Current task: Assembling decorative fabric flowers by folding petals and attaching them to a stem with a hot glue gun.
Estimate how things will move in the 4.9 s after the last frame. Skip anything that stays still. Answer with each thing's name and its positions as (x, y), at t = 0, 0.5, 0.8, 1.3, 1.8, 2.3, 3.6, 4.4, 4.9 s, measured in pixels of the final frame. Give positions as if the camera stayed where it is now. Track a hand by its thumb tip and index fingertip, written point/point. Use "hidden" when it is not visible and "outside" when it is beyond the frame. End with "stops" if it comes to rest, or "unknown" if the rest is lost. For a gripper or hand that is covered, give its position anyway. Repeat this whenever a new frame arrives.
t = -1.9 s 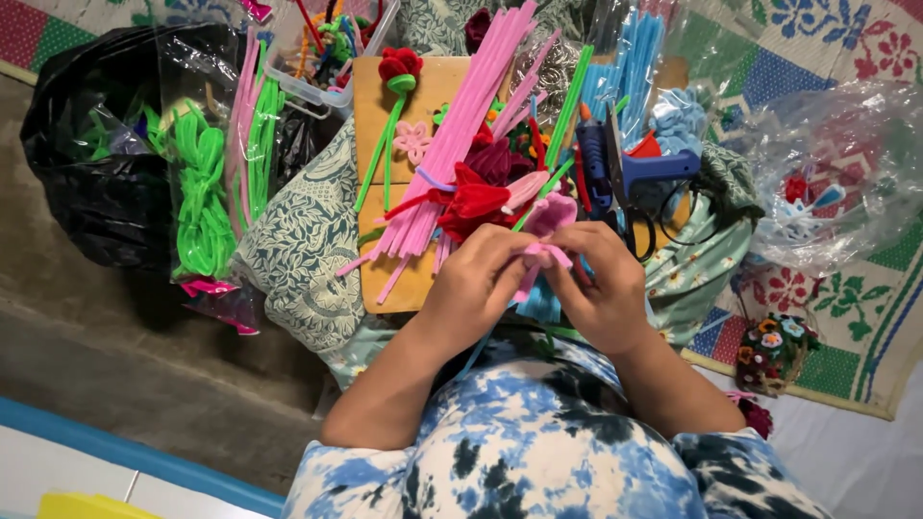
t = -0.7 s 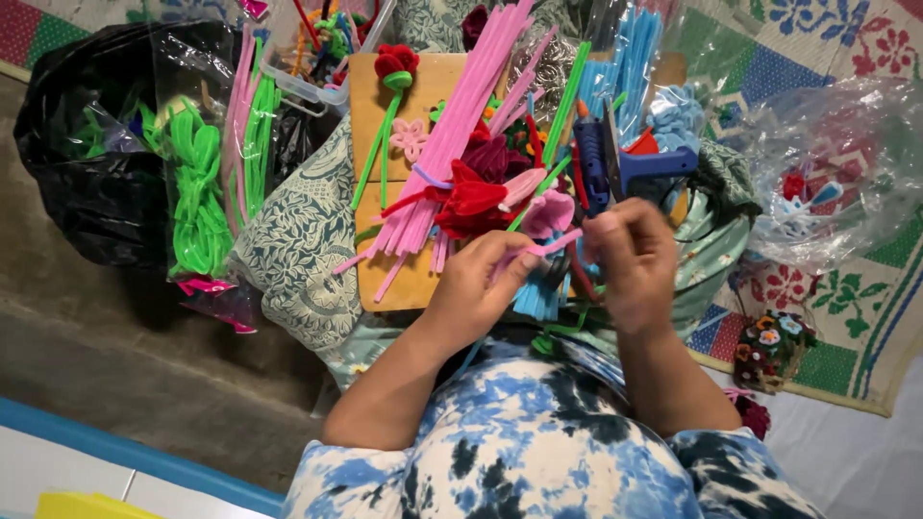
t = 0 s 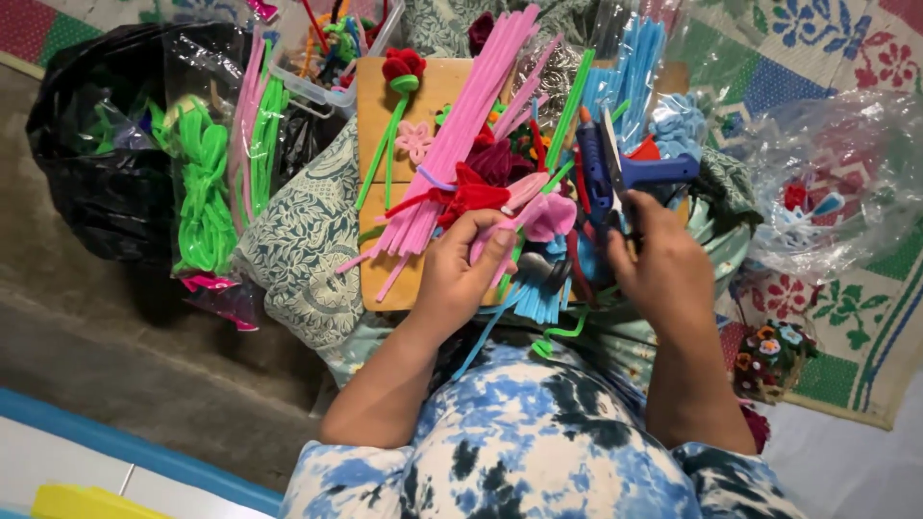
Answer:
pink pipe-cleaner petal: (493, 242) (470, 224) (484, 229) (486, 235) (485, 237) (493, 245) (497, 242) (504, 244) (512, 249)
black-handled scissors: (619, 195) (569, 260) (549, 268) (547, 270) (547, 271) (545, 271) (600, 225) (596, 216) (596, 216)
left hand: (509, 233)/(514, 227) (480, 214)/(486, 206) (498, 226)/(505, 219) (504, 232)/(511, 227) (503, 235)/(510, 228) (512, 248)/(514, 236) (515, 245)/(519, 236) (522, 244)/(524, 238) (522, 251)/(521, 238)
right hand: (612, 239)/(631, 196) (568, 316)/(568, 250) (546, 320)/(553, 262) (548, 316)/(539, 276) (544, 317)/(539, 280) (544, 319)/(533, 284) (604, 237)/(609, 212) (531, 256)/(528, 241) (542, 250)/(538, 242)

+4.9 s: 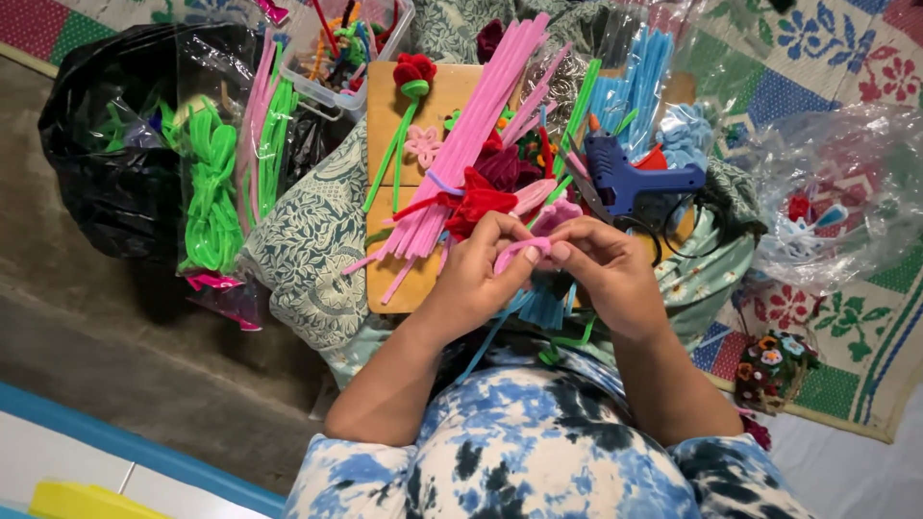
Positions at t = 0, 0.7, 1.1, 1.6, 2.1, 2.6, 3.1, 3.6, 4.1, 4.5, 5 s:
pink pipe-cleaner petal: (521, 251) (525, 248) (525, 252) (534, 249) (537, 247) (528, 242) (541, 230) (551, 228) (577, 259) (596, 271) (584, 266)
left hand: (531, 253)/(530, 240) (523, 254)/(528, 226) (524, 258)/(530, 235) (532, 258)/(542, 231) (534, 260)/(543, 234) (521, 239)/(540, 218) (524, 236)/(515, 224) (535, 240)/(522, 230) (562, 281)/(560, 262) (570, 295)/(572, 290) (560, 287)/(568, 294)
right hand: (551, 252)/(546, 245) (551, 244)/(547, 239) (549, 251)/(549, 247) (554, 244)/(553, 238) (555, 246)/(554, 240) (534, 275)/(529, 260) (566, 243)/(556, 248) (572, 234)/(572, 225) (600, 262)/(587, 235) (642, 257)/(616, 247) (623, 253)/(603, 217)

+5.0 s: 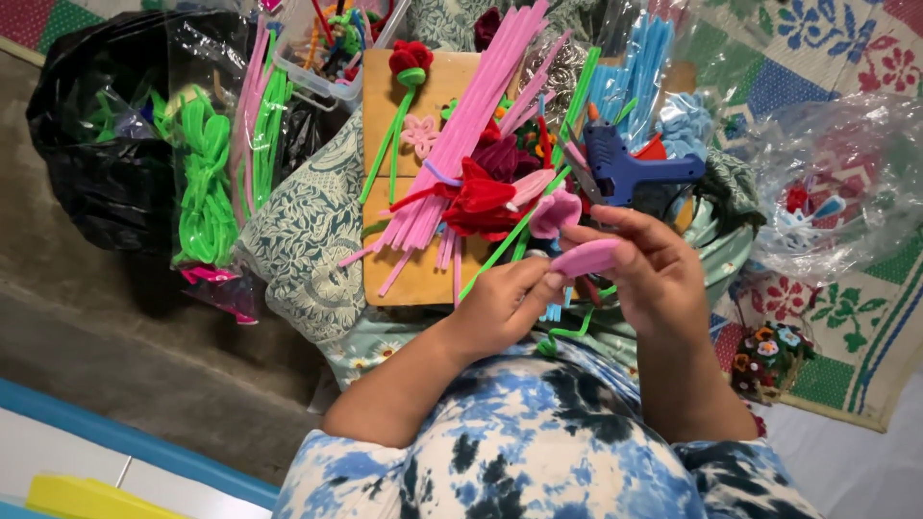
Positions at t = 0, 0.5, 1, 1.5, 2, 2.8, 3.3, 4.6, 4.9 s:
pink pipe-cleaner petal: (586, 258) (588, 263) (583, 258) (583, 248) (583, 240) (562, 243) (559, 252) stops
left hand: (562, 280)/(569, 287) (558, 282)/(583, 263) (562, 272)/(567, 268) (565, 271)/(564, 279) (569, 269)/(575, 276) (540, 249)/(544, 258) (535, 240)/(546, 239) (528, 261)/(527, 219) (536, 257)/(534, 250)
right hand: (625, 245)/(605, 209) (604, 264)/(599, 255) (613, 250)/(580, 234) (603, 237)/(585, 219) (596, 221)/(573, 212) (549, 266)/(559, 219) (579, 267)/(576, 245) (581, 274)/(577, 243) (571, 275)/(563, 252)

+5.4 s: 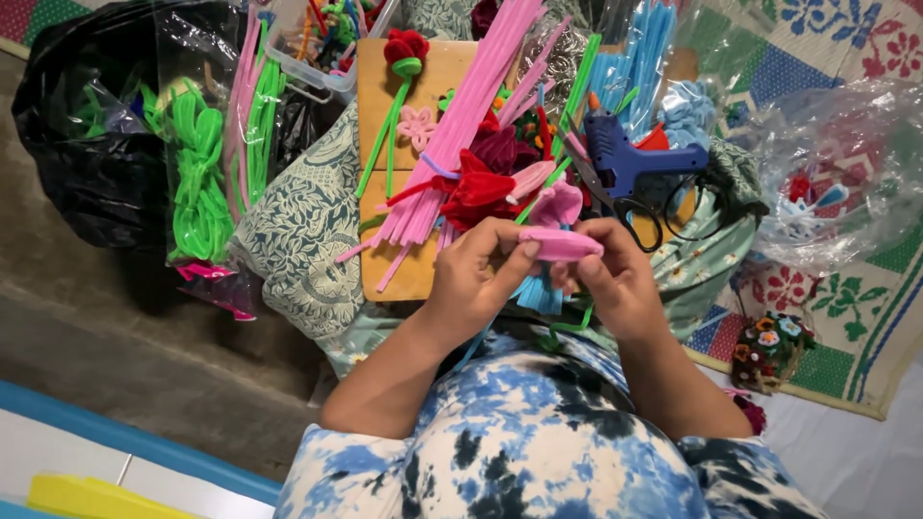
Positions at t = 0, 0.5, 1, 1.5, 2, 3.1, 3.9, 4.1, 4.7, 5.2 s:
pink pipe-cleaner petal: (560, 244) (563, 249) (563, 256) (559, 270) (555, 270) (504, 250) (526, 248) stops
black-handled scissors: (613, 206) (613, 206) (613, 206) (613, 206) (613, 206) (615, 213) (595, 173) (607, 178) (611, 190) (626, 189)
left hand: (541, 248)/(539, 240) (540, 252)/(538, 254) (549, 256)/(548, 248) (546, 268)/(557, 247) (545, 275)/(556, 245) (489, 224)/(514, 212) (516, 228)/(543, 223) (519, 227)/(544, 223) (547, 245)/(557, 224) (545, 245)/(554, 224)
right hand: (587, 255)/(572, 241) (568, 252)/(573, 229) (565, 250)/(549, 264) (555, 262)/(554, 292) (563, 260)/(542, 285) (612, 260)/(622, 248) (581, 233)/(586, 216) (624, 235)/(627, 215) (612, 247)/(625, 219) (611, 242)/(617, 236)

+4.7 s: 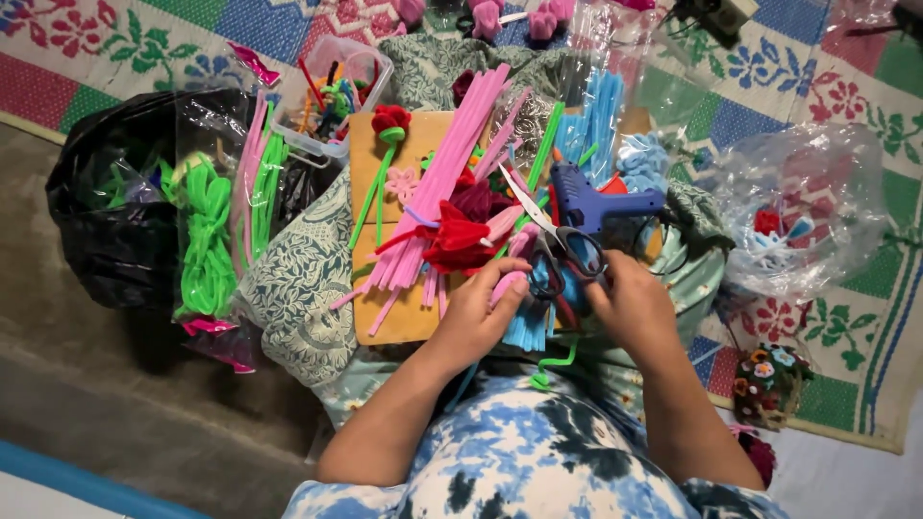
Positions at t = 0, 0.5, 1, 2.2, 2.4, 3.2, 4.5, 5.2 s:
pink pipe-cleaner petal: (506, 287) (506, 287) (513, 287) (508, 275) (508, 274) (519, 263) (506, 260) (509, 271)
black-handled scissors: (555, 235) (531, 215) stops
red-handled pliers: (562, 296) (562, 296) (562, 296) (582, 295) (589, 297) (559, 254) (579, 263) (572, 296)
left hand: (523, 286)/(532, 267) (521, 287)/(529, 267) (525, 289)/(537, 267) (530, 285)/(521, 265) (527, 283)/(519, 262) (536, 266)/(540, 247) (514, 268)/(510, 251) (521, 277)/(531, 274)
right hand: (591, 287)/(601, 260) (588, 282)/(594, 276) (583, 295)/(591, 273) (609, 306)/(603, 292) (617, 305)/(609, 294) (579, 277)/(572, 265) (600, 291)/(577, 286) (575, 333)/(589, 327)

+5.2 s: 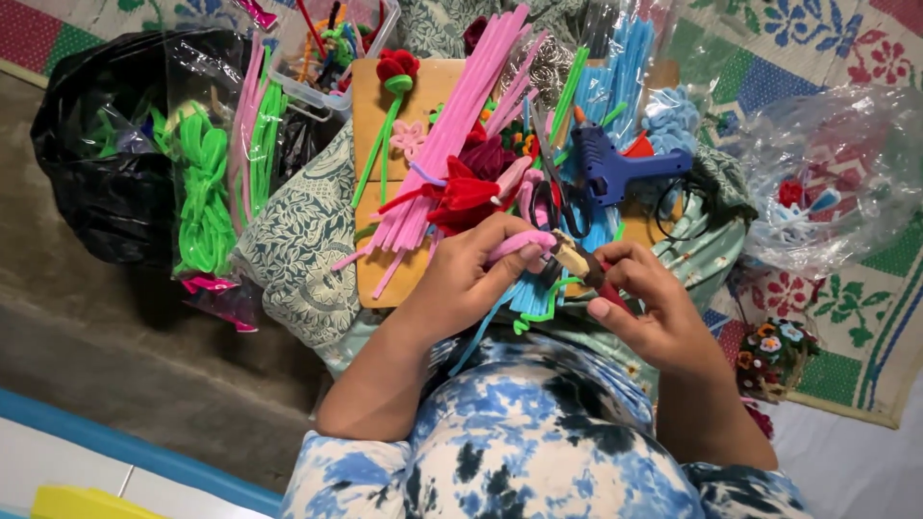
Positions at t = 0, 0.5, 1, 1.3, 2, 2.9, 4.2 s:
pink pipe-cleaner petal: (522, 244) (524, 247) (526, 240) (533, 242) (527, 247) (530, 244) (504, 225)
red-handled pliers: (588, 271) (579, 270) (572, 260) (571, 266) (562, 260) (570, 264) (608, 212)
left hand: (535, 250)/(545, 246) (537, 253)/(541, 258) (536, 249)/(538, 246) (534, 241)/(539, 250) (534, 249)/(527, 256) (539, 250)/(538, 249) (518, 228)/(524, 216)
right hand: (587, 309)/(602, 303) (572, 303)/(592, 304) (564, 279)/(578, 278) (579, 278)/(578, 304) (554, 282)/(572, 287) (573, 283)/(569, 288) (610, 239)/(620, 262)

